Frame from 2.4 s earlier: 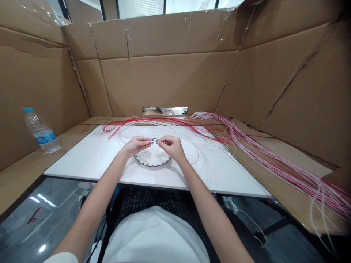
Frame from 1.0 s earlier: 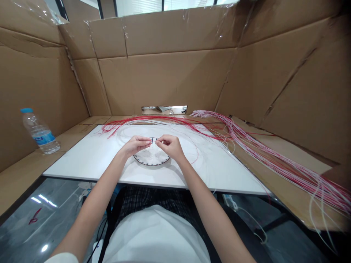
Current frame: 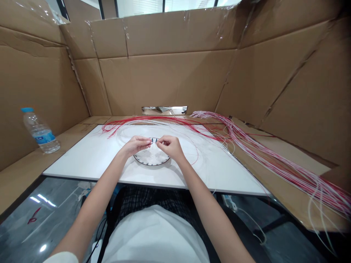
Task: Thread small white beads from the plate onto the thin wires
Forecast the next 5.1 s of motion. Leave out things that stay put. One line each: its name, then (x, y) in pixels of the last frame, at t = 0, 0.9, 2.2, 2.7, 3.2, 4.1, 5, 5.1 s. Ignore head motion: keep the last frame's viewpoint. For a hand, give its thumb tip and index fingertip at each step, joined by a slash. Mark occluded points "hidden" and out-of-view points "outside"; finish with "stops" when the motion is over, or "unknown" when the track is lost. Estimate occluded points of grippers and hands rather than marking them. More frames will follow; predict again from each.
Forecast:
left hand: (151, 143)/(152, 142) (147, 152)/(152, 151) (148, 156)/(155, 155) (148, 140)/(148, 134) stops

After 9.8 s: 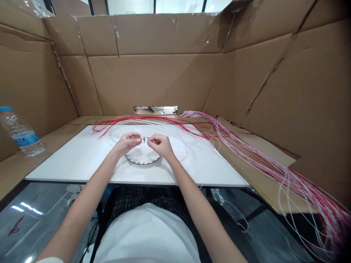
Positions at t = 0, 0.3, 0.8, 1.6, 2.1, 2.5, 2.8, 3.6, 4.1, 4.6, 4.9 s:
left hand: (140, 141)/(140, 136) (140, 140)/(140, 135) (141, 140)/(140, 136) (141, 141)/(140, 137) (143, 143)/(142, 138) (140, 150)/(146, 143) (141, 153)/(147, 151) (142, 152)/(148, 151) (141, 141)/(141, 133) stops

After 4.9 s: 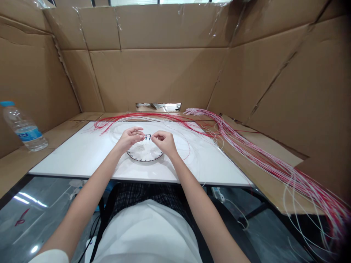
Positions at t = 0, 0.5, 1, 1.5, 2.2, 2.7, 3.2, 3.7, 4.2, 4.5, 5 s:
left hand: (143, 137)/(142, 130) (143, 137)/(142, 130) (143, 137)/(143, 130) (144, 137)/(144, 131) (143, 137)/(144, 131) (143, 137)/(143, 131) (144, 138)/(144, 131) (143, 138)/(143, 131) (143, 138)/(144, 131) (145, 140)/(145, 133) (142, 149)/(149, 146)
right hand: (153, 137)/(152, 140) (153, 138)/(151, 141) (153, 138)/(151, 141) (152, 139)/(150, 142) (152, 139)/(151, 141) (152, 139)/(150, 141) (152, 138)/(150, 141) (153, 139)/(151, 141) (153, 139)/(150, 141) (151, 140)/(150, 143) (160, 132)/(159, 135)

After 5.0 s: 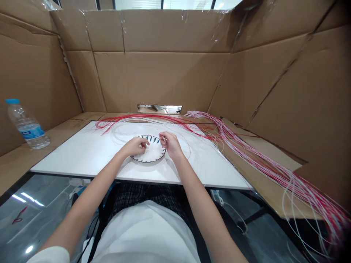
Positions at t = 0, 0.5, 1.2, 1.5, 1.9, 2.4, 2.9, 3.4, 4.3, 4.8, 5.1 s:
left hand: (143, 150)/(150, 147) (146, 150)/(150, 149) (148, 151)/(152, 152) (147, 151)/(152, 151) (150, 147)/(151, 143) (145, 137)/(143, 131) (145, 138)/(143, 132) (145, 138)/(143, 132) (145, 139)/(145, 132) stops
right hand: (161, 134)/(160, 137) (160, 134)/(160, 136) (159, 135)/(158, 137) (158, 136)/(157, 137) (158, 135)/(157, 138) (154, 140)/(153, 142) stops

